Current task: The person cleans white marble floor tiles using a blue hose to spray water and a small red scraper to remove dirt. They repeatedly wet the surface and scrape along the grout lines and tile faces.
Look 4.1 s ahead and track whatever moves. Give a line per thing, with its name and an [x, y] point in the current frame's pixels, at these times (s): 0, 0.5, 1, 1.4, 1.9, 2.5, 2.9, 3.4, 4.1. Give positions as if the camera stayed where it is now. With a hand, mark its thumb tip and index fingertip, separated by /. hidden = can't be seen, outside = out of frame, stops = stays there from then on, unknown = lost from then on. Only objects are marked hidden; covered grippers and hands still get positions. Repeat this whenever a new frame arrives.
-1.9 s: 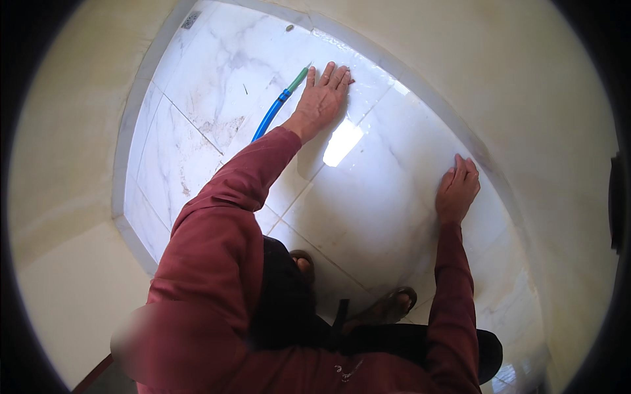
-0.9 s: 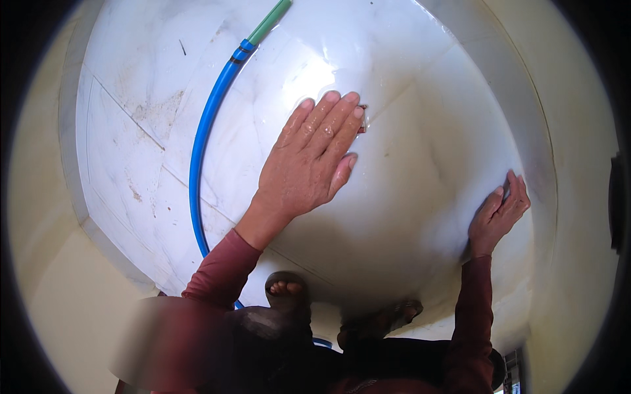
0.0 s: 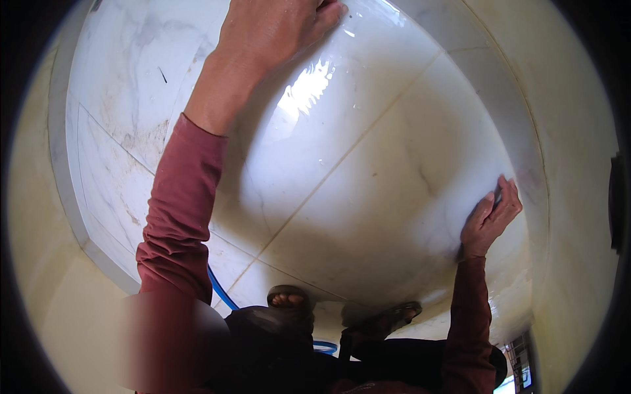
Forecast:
small red scraper: hidden hidden hidden hidden hidden [379, 102] [363, 113] hidden hidden
left hand: [343, 3]/[322, 5] [341, 6]/[318, 4] [338, 3]/[315, 1] [337, 6]/outside [353, 0]/outside [451, 164]/[476, 144] [465, 115]/[445, 105] [464, 98]/[448, 90] [456, 80]/[426, 75]

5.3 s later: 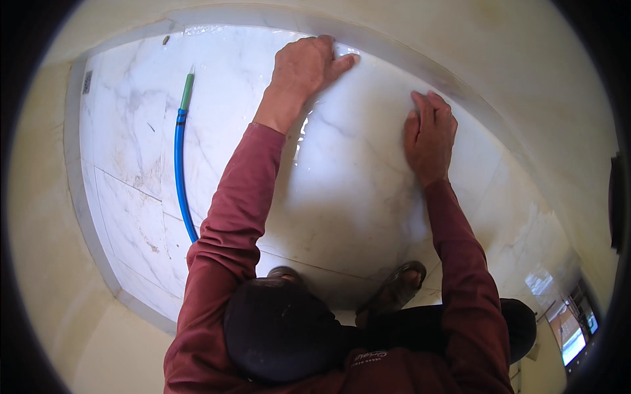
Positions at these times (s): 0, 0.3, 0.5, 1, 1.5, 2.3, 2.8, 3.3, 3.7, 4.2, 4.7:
blue hose with green nozzle: [179, 167] [179, 167] [179, 167] [179, 167] [179, 167] [199, 290] [203, 287] [179, 272] [179, 269] [180, 252] [224, 356]
left hand: [350, 62]/[322, 61] [349, 58]/[324, 58] [350, 56]/[326, 57] [223, 111]/[199, 95] [240, 179]/[217, 158] [210, 315]/[197, 310] [206, 305]/[196, 302] [181, 283]/[175, 278] [180, 281]/[175, 275] [177, 267]/[171, 258] [160, 244]/[176, 250]
right hand: [414, 115]/[416, 95] [416, 115]/[417, 95] [416, 115]/[418, 94] [418, 107]/[419, 86] [420, 107]/[422, 86] [431, 97]/[431, 78] [431, 96]/[431, 77] [429, 94]/[431, 75] [427, 92]/[429, 74] [426, 96]/[428, 77] [429, 99]/[429, 80]

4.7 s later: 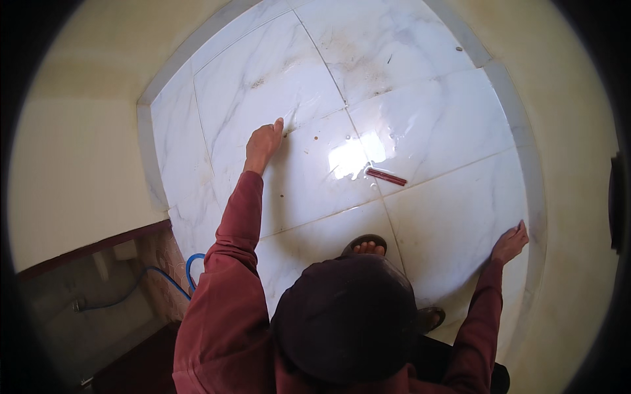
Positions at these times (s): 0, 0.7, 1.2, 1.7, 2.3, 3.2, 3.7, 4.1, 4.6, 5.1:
left hand: [280, 119]/[274, 138] [278, 128]/[272, 140] [290, 116]/[292, 142] [296, 132]/[294, 126] [317, 115]/[310, 130] [338, 116]/[330, 131] [256, 120]/[257, 135] [230, 139]/[231, 141] [245, 133]/[247, 147] [262, 119]/[263, 137]

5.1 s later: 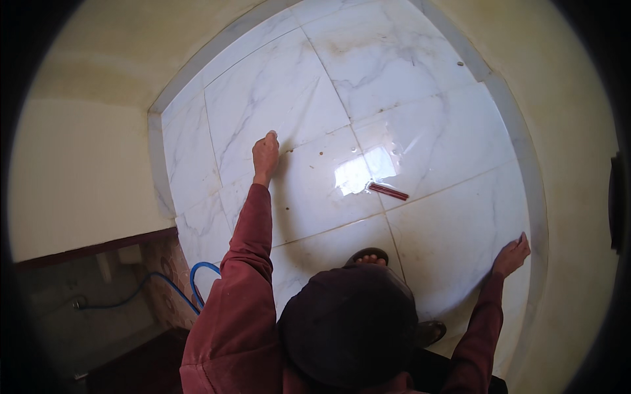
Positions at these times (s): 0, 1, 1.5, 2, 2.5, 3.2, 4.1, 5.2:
blue hose with green nozzle: [195, 267] [196, 266] [197, 266] [199, 267] [198, 268] [201, 265] [404, 183] [374, 192]
left hand: [273, 132]/[273, 150] [255, 124]/[260, 142] [287, 111]/[288, 132] [287, 106]/[290, 126] [308, 108]/[310, 128] [361, 123]/[361, 126] [417, 105]/[421, 121] [390, 93]/[392, 115]

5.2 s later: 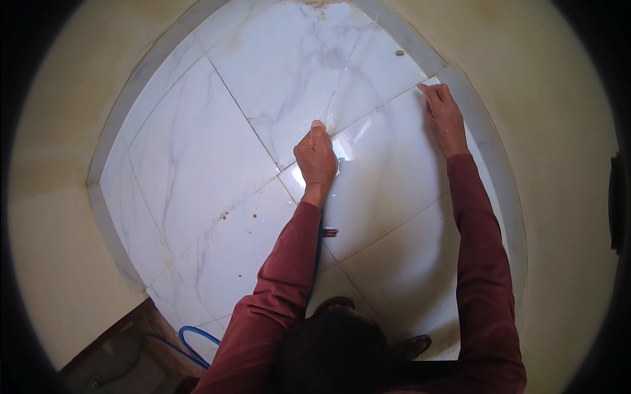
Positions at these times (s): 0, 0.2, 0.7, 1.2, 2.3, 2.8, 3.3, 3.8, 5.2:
blue hose with green nozzle: [318, 248] [316, 246] [314, 238] [313, 232] [314, 228] [312, 229] [315, 230] [324, 227] [328, 228]
left hand: [313, 122]/[321, 149] [312, 123]/[322, 149] [308, 116]/[319, 142] [294, 105]/[304, 120] [287, 104]/[298, 118] [282, 106]/[294, 119] [293, 102]/[303, 117] [304, 96]/[316, 112] [303, 94]/[317, 110]
right hand: [433, 106]/[421, 88] [406, 60]/[398, 49] [447, 173]/[449, 169] [497, 341]/[497, 339] [459, 350]/[461, 347] [458, 348]/[460, 344] stops

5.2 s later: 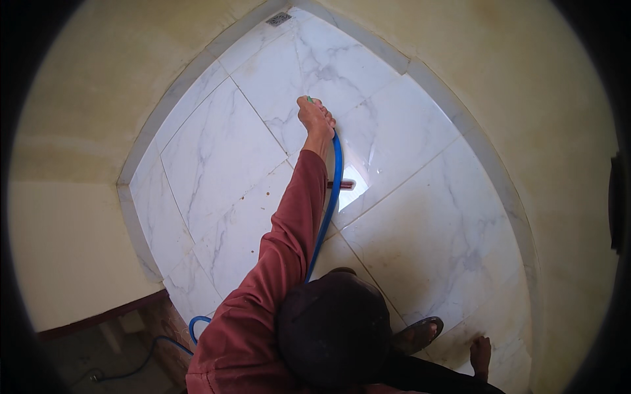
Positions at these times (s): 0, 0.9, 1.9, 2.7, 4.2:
left hand: [306, 97]/[317, 107] [309, 94]/[320, 103] [304, 92]/[315, 100] [277, 102]/[287, 109] [296, 97]/[305, 105]

